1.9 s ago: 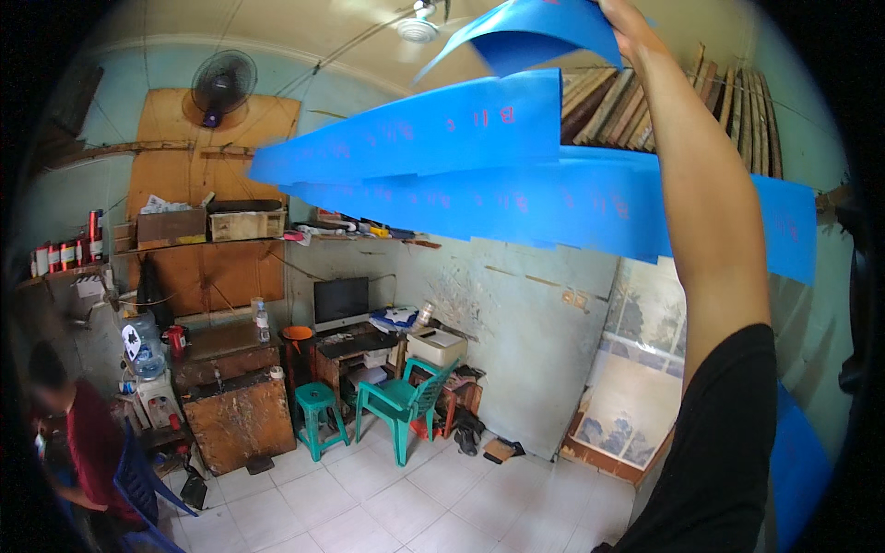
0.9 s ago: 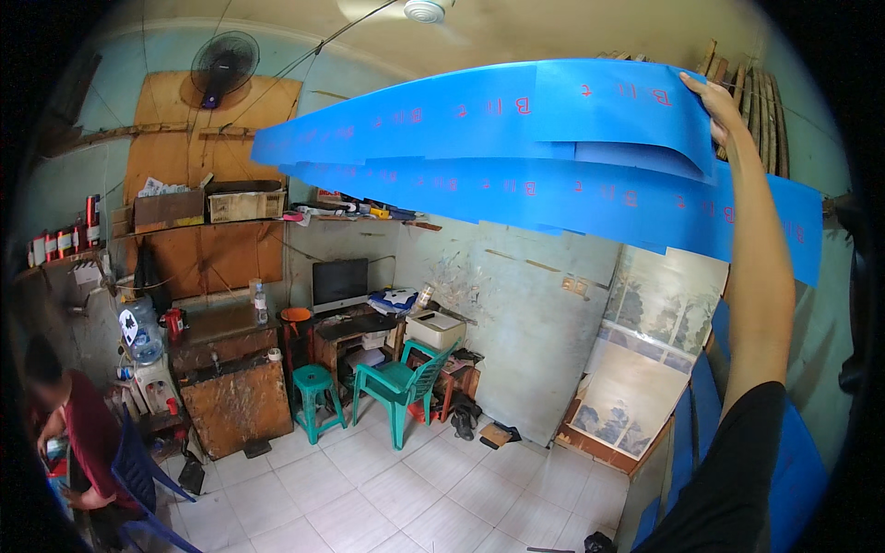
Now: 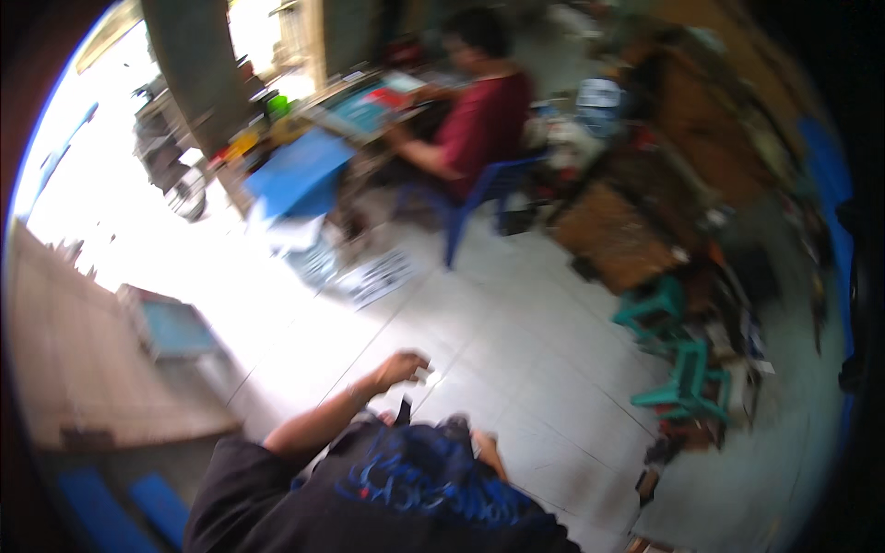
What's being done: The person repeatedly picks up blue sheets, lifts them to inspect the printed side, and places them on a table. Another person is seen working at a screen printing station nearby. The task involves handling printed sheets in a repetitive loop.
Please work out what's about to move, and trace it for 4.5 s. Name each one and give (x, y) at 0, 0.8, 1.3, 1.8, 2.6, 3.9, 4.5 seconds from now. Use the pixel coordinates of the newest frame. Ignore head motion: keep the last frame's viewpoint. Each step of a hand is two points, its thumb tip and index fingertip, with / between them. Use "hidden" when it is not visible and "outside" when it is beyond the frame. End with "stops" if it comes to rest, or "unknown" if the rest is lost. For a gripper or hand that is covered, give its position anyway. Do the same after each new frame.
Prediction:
blue sheet with red print: (299, 174) (295, 142) (300, 159) (225, 203) (530, 502) hidden hidden
left hand: (422, 362)/(429, 363) (313, 343)/(322, 347) (305, 242)/(319, 245) (223, 237)/(236, 237) (475, 330)/(459, 343) (576, 503)/(571, 502) (469, 420)/(469, 422)
right hand: (465, 434)/(467, 433) (332, 195)/(336, 200) (324, 240)/(327, 244) (315, 254)/(322, 238) (539, 465)/(536, 458) unknown

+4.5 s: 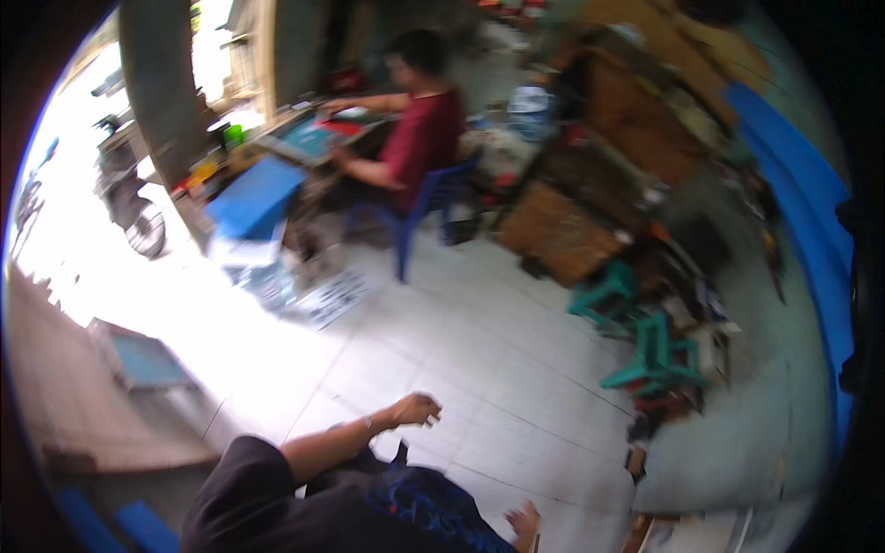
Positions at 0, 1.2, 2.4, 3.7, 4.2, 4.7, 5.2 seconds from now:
blue sheet with red print: (257, 198) (260, 211) (335, 358) hidden hidden hidden hidden
left hand: (435, 409)/(436, 413) (267, 275)/(280, 283) (287, 279)/(300, 294) (550, 474)/(549, 477) (559, 523)/(555, 525) (533, 502)/(530, 504) (368, 397)/(367, 399)
right hand: (540, 509)/(542, 505) (278, 220)/(278, 224) (388, 377)/(387, 371) unknown

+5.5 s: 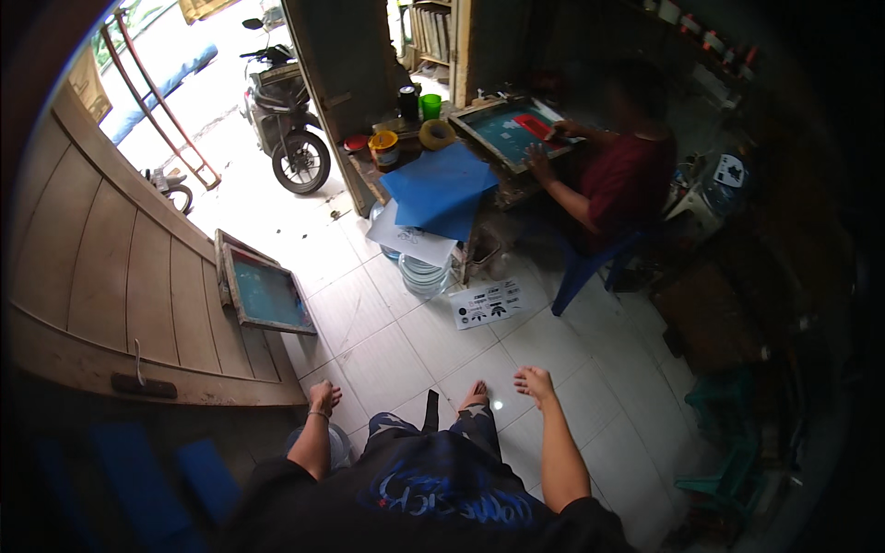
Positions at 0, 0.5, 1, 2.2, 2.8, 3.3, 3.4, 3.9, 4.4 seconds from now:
blue sheet with red print: (440, 187) (440, 187) (451, 209) (621, 461) (490, 325) (364, 308) (359, 313) (391, 314) (395, 312)
blue sheet with red print: hidden hidden (446, 182) (446, 182) (446, 182) (446, 182) (446, 182) (442, 196) (492, 225)
left hand: (331, 385)/(335, 386) (386, 411)/(388, 415) (449, 236)/(465, 245) (628, 365)/(626, 389) (444, 314)/(447, 331) (345, 336)/(346, 349) (339, 352)/(347, 359) (361, 369)/(368, 369) (362, 343)/(373, 345)
right hand: (520, 368)/(518, 369) (477, 229)/(481, 231) (452, 233)/(450, 236) (608, 506)/(610, 494) (545, 343)/(540, 343) (453, 215)/(444, 212) (435, 195)/(426, 193) (426, 185)/(417, 187) (520, 237)/(517, 236)

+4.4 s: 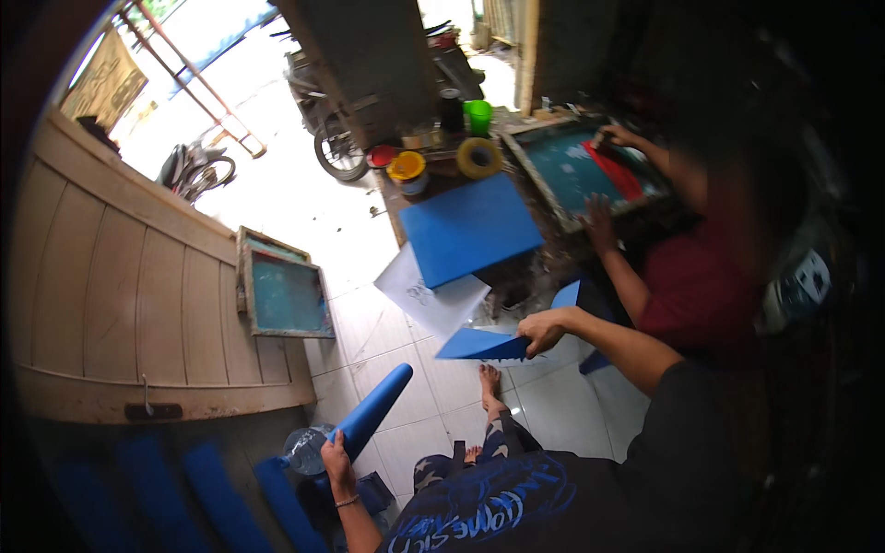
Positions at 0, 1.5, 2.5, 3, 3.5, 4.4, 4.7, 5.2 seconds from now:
blue sheet with red print: (371, 412) (724, 435) hidden hidden (791, 408) hidden hidden hidden
left hand: (337, 430)/(348, 431) (734, 414)/(724, 410) (765, 383)/(765, 379) (766, 390)/(766, 385) (798, 378)/(792, 382) (799, 396)/(797, 403) (797, 394)/(793, 404) (783, 384)/(780, 391)

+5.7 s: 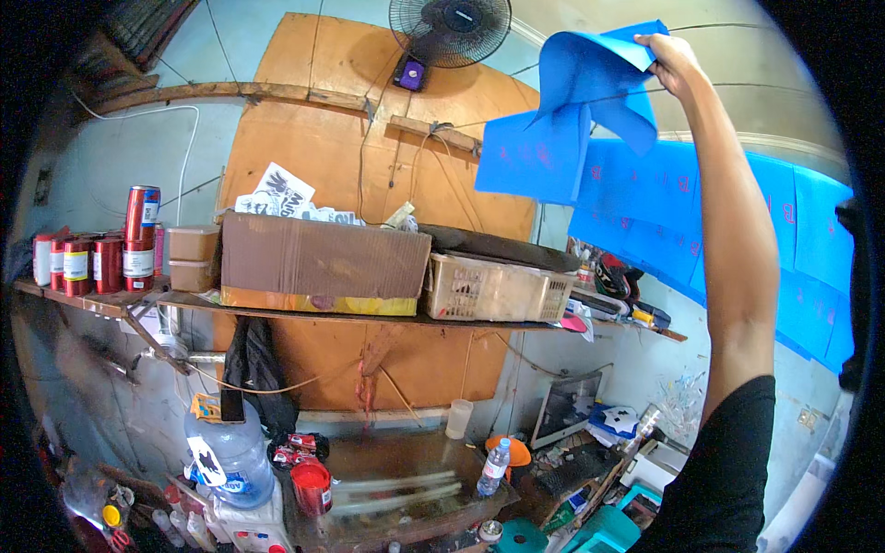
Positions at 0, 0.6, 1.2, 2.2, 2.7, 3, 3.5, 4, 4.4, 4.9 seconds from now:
blue sheet with red print: (602, 80) (621, 107) (614, 101) hidden hidden hidden hidden hidden hidden hidden
right hand: (633, 35)/(631, 37) (674, 57)/(670, 62) (643, 54)/(645, 61) (703, 409)/(689, 392) unknown

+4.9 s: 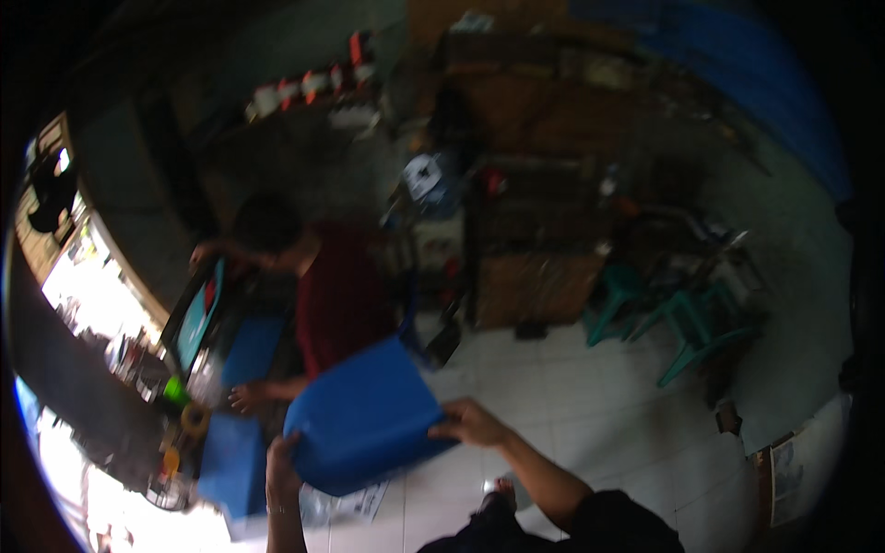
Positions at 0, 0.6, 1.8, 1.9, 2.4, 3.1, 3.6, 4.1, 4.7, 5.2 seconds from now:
blue sheet with red print: (366, 418) (604, 71) (679, 13) stops
blue sheet with red print: (232, 463) (232, 463) (232, 463) (232, 463) (232, 463) (245, 470) (372, 480) (451, 470) (599, 406) hidden
left hand: (297, 435)/(305, 427) (494, 320)/(503, 322) (436, 409)/(448, 405) (416, 443)/(427, 437) outside (330, 536)/(340, 529) (366, 477)/(370, 469) (403, 485)/(408, 472) (434, 383)/(440, 387) (501, 388)/(504, 381)
right hand: (433, 431)/(421, 422) (620, 33)/(621, 32) (689, 148)/(694, 145) (587, 263)/(587, 261) (369, 494)/(371, 494) (279, 464)/(284, 468) (397, 526)/(396, 539) (500, 481)/(488, 457) (592, 354)/(588, 349) unknown

